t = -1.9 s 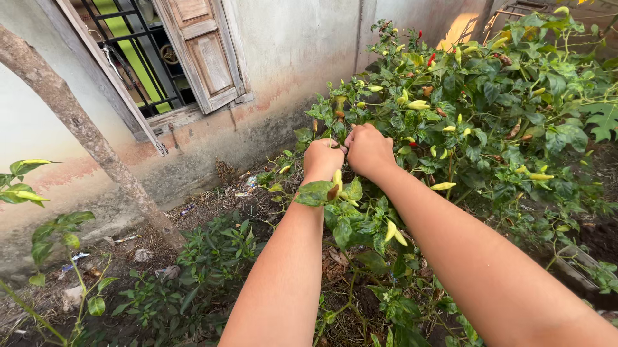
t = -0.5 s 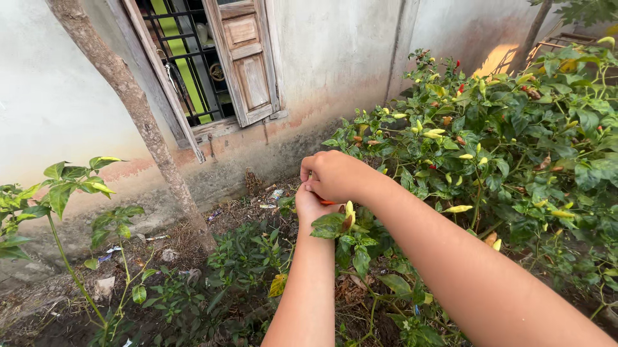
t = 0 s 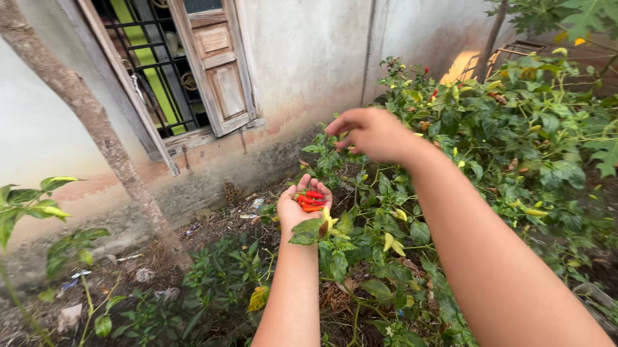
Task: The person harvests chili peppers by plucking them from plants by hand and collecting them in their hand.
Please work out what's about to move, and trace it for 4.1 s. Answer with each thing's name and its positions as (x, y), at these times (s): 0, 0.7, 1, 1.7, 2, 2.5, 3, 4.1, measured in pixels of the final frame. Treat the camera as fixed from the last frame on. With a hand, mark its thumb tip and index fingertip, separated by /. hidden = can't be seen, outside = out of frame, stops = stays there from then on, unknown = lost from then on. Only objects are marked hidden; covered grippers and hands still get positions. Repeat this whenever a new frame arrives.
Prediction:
handful of red chili peppers: (311, 200) (309, 197) (322, 189) hidden hidden hidden (362, 149) outside
left hand: (294, 186)/(306, 177) (302, 176)/(310, 177) (317, 151)/(325, 168) (375, 165)/(362, 178) (374, 171)/(369, 177) (368, 156)/(357, 162) (375, 91)/(383, 115) (492, 325)/outside
right hand: (354, 136)/(332, 132) (425, 169)/(419, 164) (399, 171)/(401, 166) (383, 173)/(385, 174) (392, 175)/(394, 174) (399, 175)/(400, 173) (460, 177)/(456, 172) outside/(543, 343)

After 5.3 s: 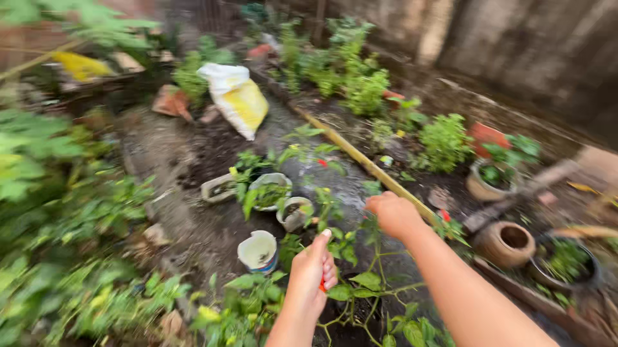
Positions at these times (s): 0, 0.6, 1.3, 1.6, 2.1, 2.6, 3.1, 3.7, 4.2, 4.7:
red chili pepper: hidden hidden (450, 299) (461, 306) (458, 308) (454, 306) hidden hidden hidden hidden
red chili pepper: (444, 215) (444, 215) (444, 215) (444, 215) (444, 215) (444, 215) (468, 237) (493, 261) (487, 260) (466, 249)
left hand: (325, 233)/(318, 260) (374, 245)/(374, 257) (419, 296)/(413, 290) (428, 297)/(419, 290) (427, 298)/(420, 294) (432, 296)/(427, 293) (414, 289)/(406, 288) (398, 266)/(394, 261) (415, 253)/(412, 246) (448, 259)/(449, 254)
right hand: (386, 217)/(367, 209) (408, 261)/(406, 259) (445, 303)/(445, 303) (457, 309)/(454, 309) (455, 305)/(452, 309) (452, 300)/(450, 302) (487, 269)/(486, 268) (483, 267)/(500, 265) (481, 263)/(495, 266) (461, 259)/(467, 262)

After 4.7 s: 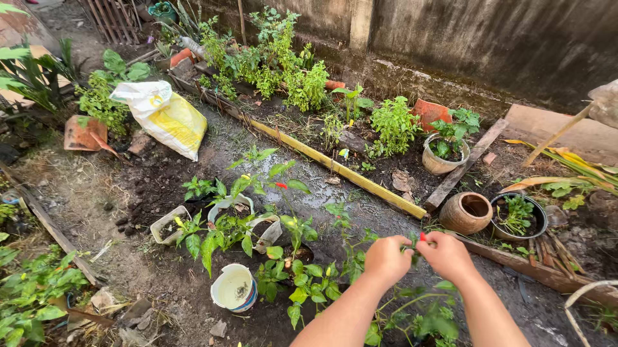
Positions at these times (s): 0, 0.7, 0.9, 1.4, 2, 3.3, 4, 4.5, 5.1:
handful of red chili peppers: hidden hidden hidden hidden (281, 322) (237, 287) (239, 298) (223, 290) (243, 282)
red chili pepper: (422, 236) (422, 243) (422, 243) (429, 219) (272, 309) hidden hidden hidden hidden
red chili pepper: (281, 184) (281, 184) (281, 184) (281, 184) (281, 184) (281, 184) (281, 184) (281, 184) (277, 224)
left hand: (409, 252)/(408, 245) (415, 251)/(409, 253) (417, 254)/(405, 257) (397, 260)/(384, 252) (268, 280)/(283, 292) (222, 267)/(232, 257) (229, 262)/(233, 268) (219, 257)/(221, 276) (240, 245)/(248, 254)
right hand: (419, 245)/(425, 245) (419, 249)/(425, 249) (418, 249)/(425, 244) (421, 222)/(429, 222) (277, 315)/(283, 303) (211, 282)/(194, 281) (219, 284)/(216, 273) (281, 203)/(279, 198) (278, 216)/(280, 219)

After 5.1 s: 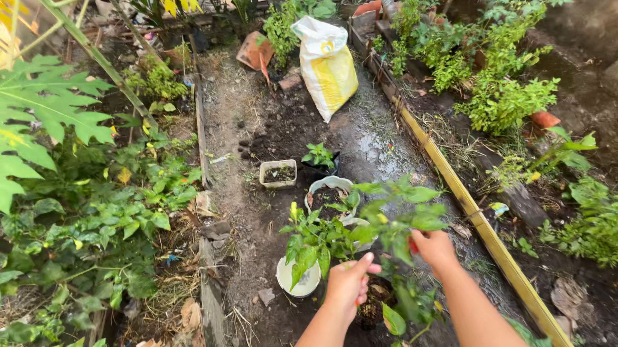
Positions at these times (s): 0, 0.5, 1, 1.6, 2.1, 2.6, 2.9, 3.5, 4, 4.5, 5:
handful of red chili peppers: (358, 301) hidden hidden hidden hidden hidden (372, 275) (284, 312) outside outside outside
red chili pepper: (412, 245) (423, 242) (424, 249) (424, 259) (431, 258) (429, 253) (433, 263) (284, 298) hidden hidden hidden
left hand: (371, 257)/(375, 272) (392, 248)/(396, 253) (400, 263)/(407, 249) (406, 245)/(403, 246) (408, 234)/(405, 239) (393, 223)/(390, 230) (389, 242)/(384, 252) (286, 264)/(295, 288) outside/(159, 337) outside outside
right hand: (412, 231)/(410, 233) (411, 242)/(409, 241) (409, 253)/(411, 251) (412, 257)/(416, 259) (421, 252)/(424, 253) (420, 251)/(422, 251) (418, 252)/(418, 252) (298, 249)/(302, 246) outside outside outside

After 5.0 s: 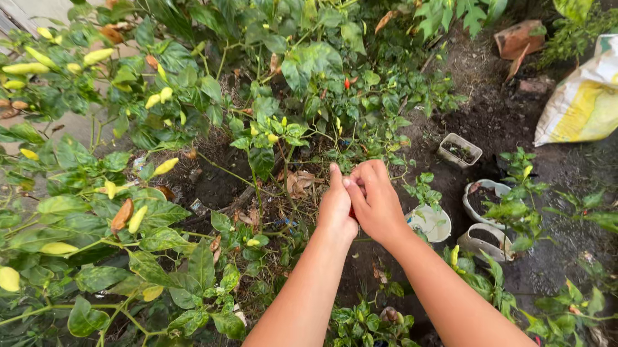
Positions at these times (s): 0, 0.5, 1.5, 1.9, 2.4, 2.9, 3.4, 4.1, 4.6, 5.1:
handful of red chili peppers: (356, 223) (339, 235) (293, 228) (282, 255) (245, 259) (241, 199) (224, 170) (232, 165) (244, 165) (257, 164)
left hand: (332, 168)/(359, 175) (330, 197)/(340, 217) (290, 180)/(291, 211) (289, 210)/(285, 240) (240, 214)/(245, 239) (210, 164)/(241, 153) (197, 137)/(212, 146) (217, 129)/(224, 138) (224, 128)/(228, 142) (238, 123)/(248, 139)
right hand: (348, 183)/(354, 178) (367, 199)/(355, 205) (313, 158)/(302, 167) (276, 164)/(268, 173) (245, 142)/(245, 125) (230, 117)/(227, 111) (232, 142)/(232, 139) (242, 132)/(235, 142) (239, 142)/(240, 153) (272, 143)/(273, 142)

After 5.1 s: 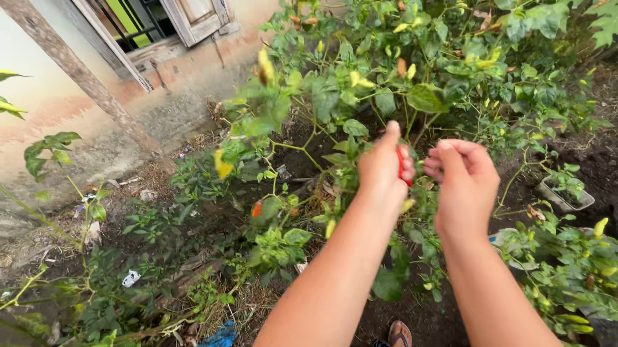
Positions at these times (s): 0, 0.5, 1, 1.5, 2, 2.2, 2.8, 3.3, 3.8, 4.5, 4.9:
handful of red chili peppers: (401, 165) (482, 234) (472, 237) (450, 236) (422, 250) (427, 264) (445, 300) (423, 264) hidden hidden hidden
left hand: (395, 123)/(398, 140) (476, 183)/(495, 203) (454, 195)/(468, 206) (432, 190)/(445, 198) (442, 219)/(451, 228) (453, 227)/(461, 252) (467, 281)/(452, 300) (436, 267)/(427, 270) (457, 258)/(456, 255) (445, 250)/(444, 251) (439, 255)/(436, 253)
right hand: (445, 145)/(443, 144) (508, 175)/(506, 174) (465, 215)/(469, 214) (446, 225)/(452, 211) (435, 236)/(439, 230) (442, 254)/(443, 252) (520, 333)/(497, 328) (475, 315)/(472, 311) (499, 311)/(495, 309) (514, 318)/(509, 316) (513, 310)/(508, 309)

